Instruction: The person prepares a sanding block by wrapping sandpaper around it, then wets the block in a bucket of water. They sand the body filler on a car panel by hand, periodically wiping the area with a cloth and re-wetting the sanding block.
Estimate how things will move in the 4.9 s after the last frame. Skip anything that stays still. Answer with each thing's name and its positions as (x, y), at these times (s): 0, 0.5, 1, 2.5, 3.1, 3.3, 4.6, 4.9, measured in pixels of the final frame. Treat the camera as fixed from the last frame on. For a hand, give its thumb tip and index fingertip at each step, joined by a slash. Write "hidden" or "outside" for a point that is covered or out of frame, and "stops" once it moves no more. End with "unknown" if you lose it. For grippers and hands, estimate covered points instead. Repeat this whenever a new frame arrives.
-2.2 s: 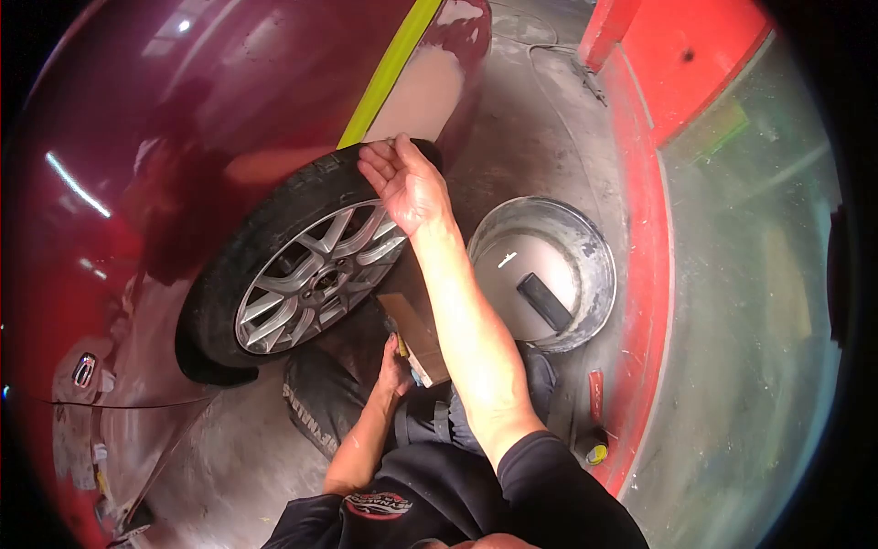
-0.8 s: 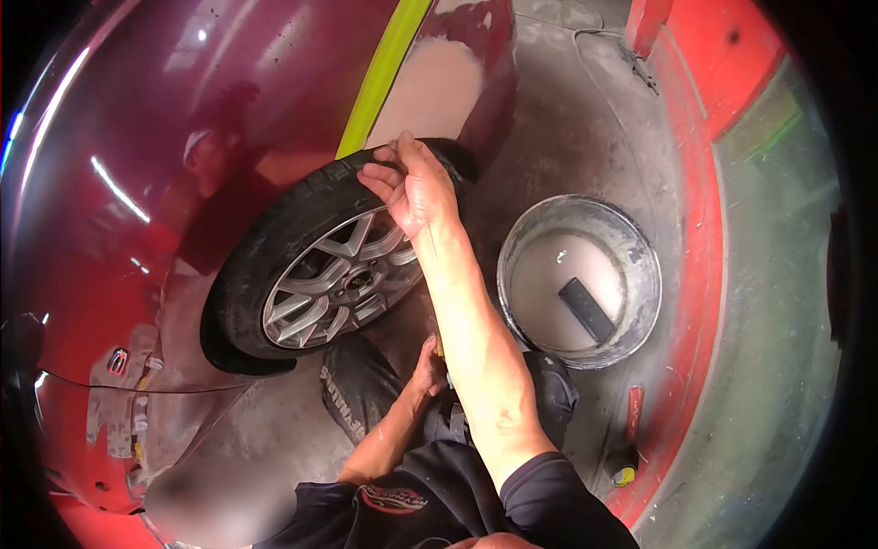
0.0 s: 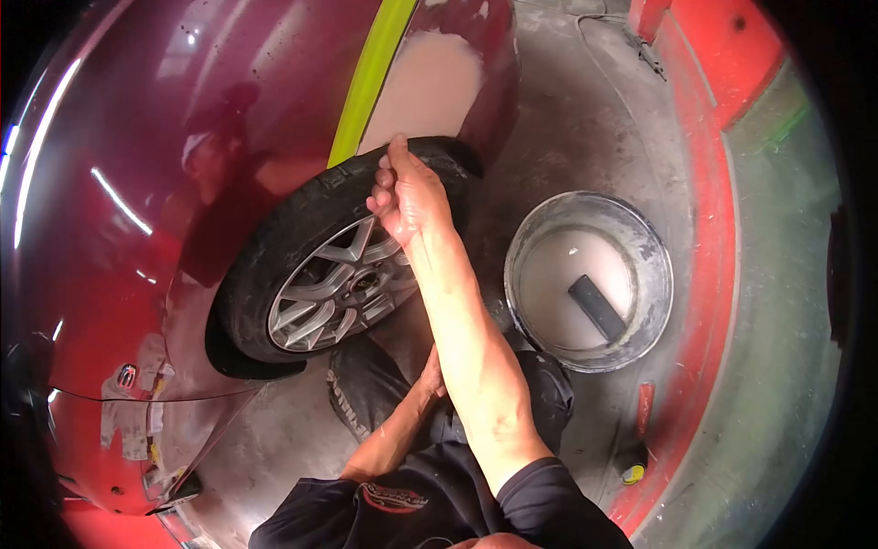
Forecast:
wooden sanding block wrapped in sandpaper: (446, 339) (445, 335) (446, 344) (428, 351) stops
light blue cloth: hidden (447, 374) (431, 371) (416, 381) stops
left hand: (443, 337)/(465, 334) (443, 333)/(464, 329) (431, 339)/(452, 339) (410, 341)/(433, 340) (412, 337)/(434, 335) (414, 337)/(438, 335) stops
right hand: (399, 130)/(386, 161) (400, 133)/(388, 164) (414, 134)/(408, 164) (421, 146)/(424, 177) (402, 137)/(403, 165) (402, 138)/(400, 168) stops

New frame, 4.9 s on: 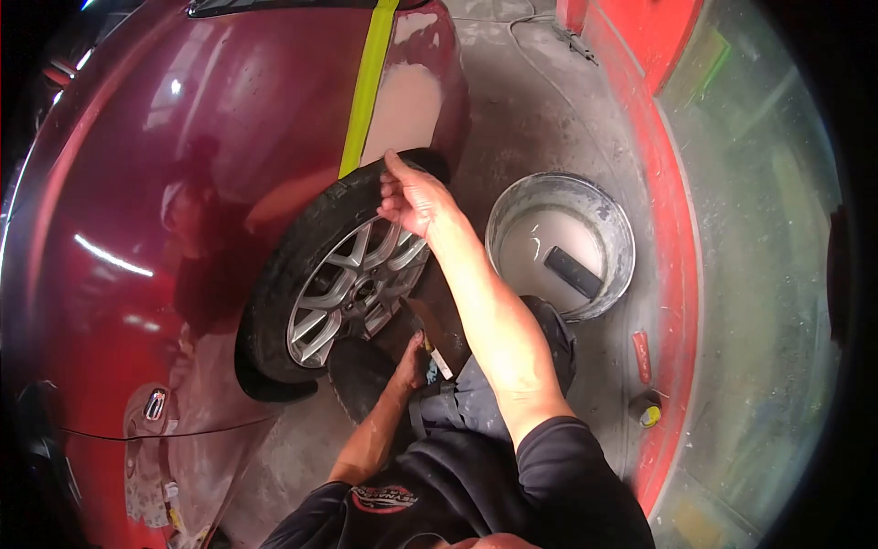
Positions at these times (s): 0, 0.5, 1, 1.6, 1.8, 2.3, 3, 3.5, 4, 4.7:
wooden sanding block wrapped in sandpaper: (431, 338) (430, 342) (427, 334) (452, 291) (523, 250) (590, 256) (558, 217) (392, 174) (403, 135) (410, 140)
light blue cloth: (431, 371) (431, 374) (426, 367) (419, 324) (441, 299) (522, 255) (514, 147) (346, 58) (351, 61) (355, 62)
left hand: (420, 331)/(440, 329) (425, 337)/(443, 335) (410, 330)/(431, 325) (415, 302)/(432, 297) (446, 281)/(454, 277) (520, 274)/(527, 261) (516, 137)/(512, 135) (323, 66)/(340, 50) (337, 68)/(339, 53) (341, 70)/(349, 53)
right hand: (390, 149)/(385, 178) (383, 148)/(375, 169) (373, 258)/(406, 261) (461, 251)/(470, 241) (573, 217)/(537, 211) (639, 237)/(608, 218) (596, 185)/(594, 173) (362, 173)/(396, 137) (373, 140)/(411, 106) (378, 149)/(411, 120)

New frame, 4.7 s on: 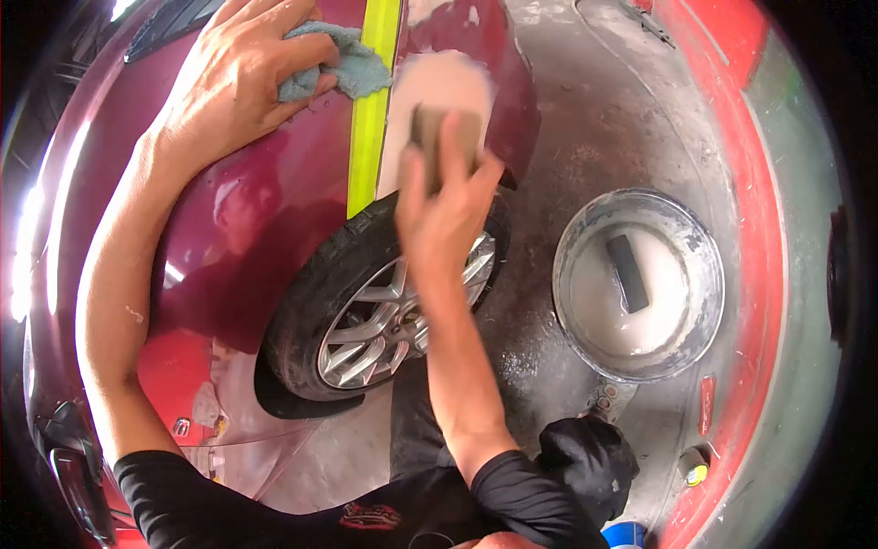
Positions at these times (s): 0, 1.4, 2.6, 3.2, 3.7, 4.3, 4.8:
wooden sanding block wrapped in sandpaper: (443, 159) (412, 185) (478, 167) (460, 173) (477, 168) (446, 184) (483, 184)
left hand: (320, 77)/(323, 53) (324, 84)/(314, 64) stops
right hand: (399, 173)/(442, 130) (394, 173)/(442, 123) (453, 146)/(496, 114) (444, 166)/(488, 131) (464, 141)/(503, 113) (425, 184)/(470, 142) (470, 154)/(509, 129)

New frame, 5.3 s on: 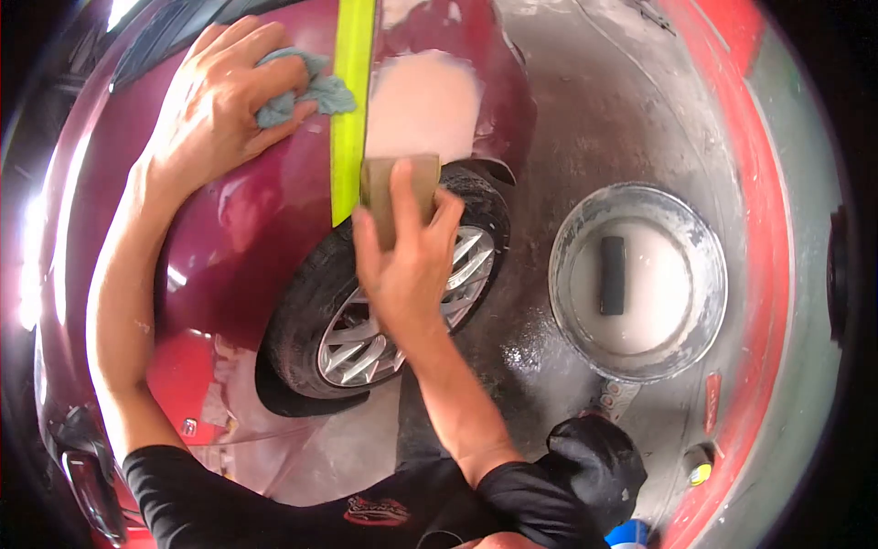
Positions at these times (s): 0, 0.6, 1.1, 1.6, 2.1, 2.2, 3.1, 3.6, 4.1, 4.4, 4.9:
wooden sanding block wrapped in sandpaper: (401, 209) (407, 162) (398, 194) (454, 165) (431, 183) (436, 178) (440, 159) (411, 179) (442, 163) (425, 188) (473, 166)
right hand: (377, 199)/(419, 151) (370, 179)/(412, 126) (371, 196)/(413, 140) (438, 140)/(477, 108) (405, 182)/(454, 136) (413, 178)/(459, 136) (420, 129)/(460, 95) (391, 177)/(432, 126) (420, 168)/(459, 121) (406, 193)/(445, 142) (461, 151)/(497, 118)

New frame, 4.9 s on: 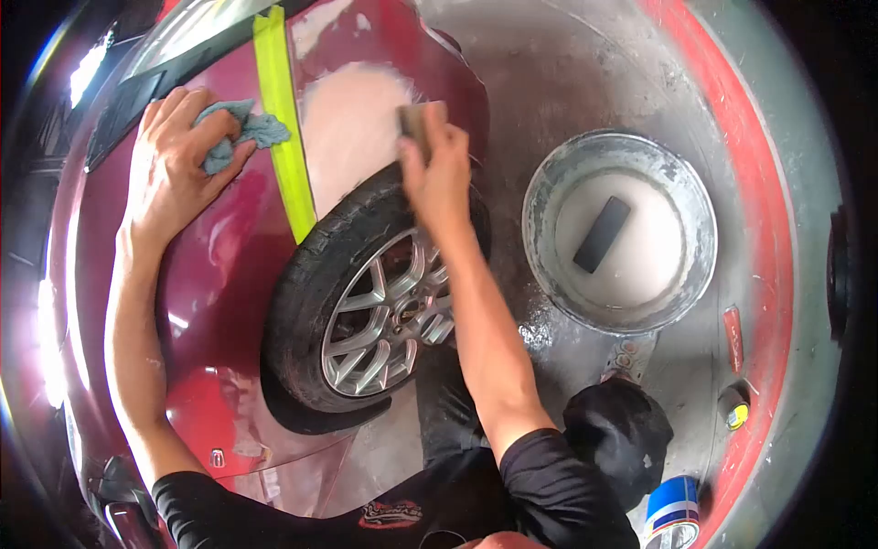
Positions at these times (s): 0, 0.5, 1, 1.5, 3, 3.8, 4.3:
wooden sanding block wrapped in sandpaper: (417, 158) (394, 164) (349, 202) (351, 164) (410, 176) (382, 166) (350, 177)
right hand: (402, 147)/(429, 107) (371, 149)/(399, 106) (320, 205)/(342, 154) (325, 157)/(353, 108) (394, 151)/(427, 118) (360, 142)/(393, 104) (318, 193)/(347, 139)

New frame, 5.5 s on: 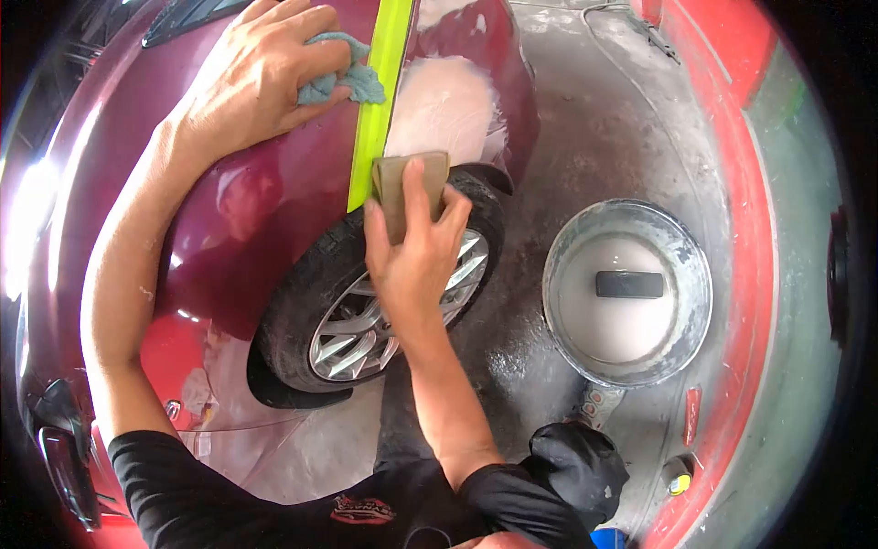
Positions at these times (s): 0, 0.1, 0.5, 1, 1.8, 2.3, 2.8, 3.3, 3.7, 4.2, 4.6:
wooden sanding block wrapped in sandpaper: (410, 203) (430, 158) (437, 141) (411, 199) (416, 192) (460, 165) (498, 177) (635, 237) (677, 284) (667, 291) (657, 295)
light blue cloth: (342, 73) (342, 72) (343, 75) (347, 76) (343, 78) (344, 79) (359, 83) (436, 137) (583, 232) hidden hidden
left hand: (334, 90)/(325, 67) (337, 87)/(328, 64) (334, 89)/(323, 70) (337, 82)/(327, 66) (337, 85)/(329, 68) (334, 87)/(337, 66) (343, 93)/(376, 64) (477, 174)/(489, 159) (575, 249)/(589, 231) (590, 325)/(588, 323) (521, 212)/(526, 210)
right hand: (378, 197)/(424, 148) (396, 157)/(443, 112) (399, 144)/(447, 101) (381, 189)/(423, 139) (387, 185)/(431, 142) (445, 134)/(485, 108) (508, 133)/(536, 125) (689, 198)/(682, 192) (733, 252)/(719, 246) (724, 261)/(709, 249) (725, 263)/(705, 245)

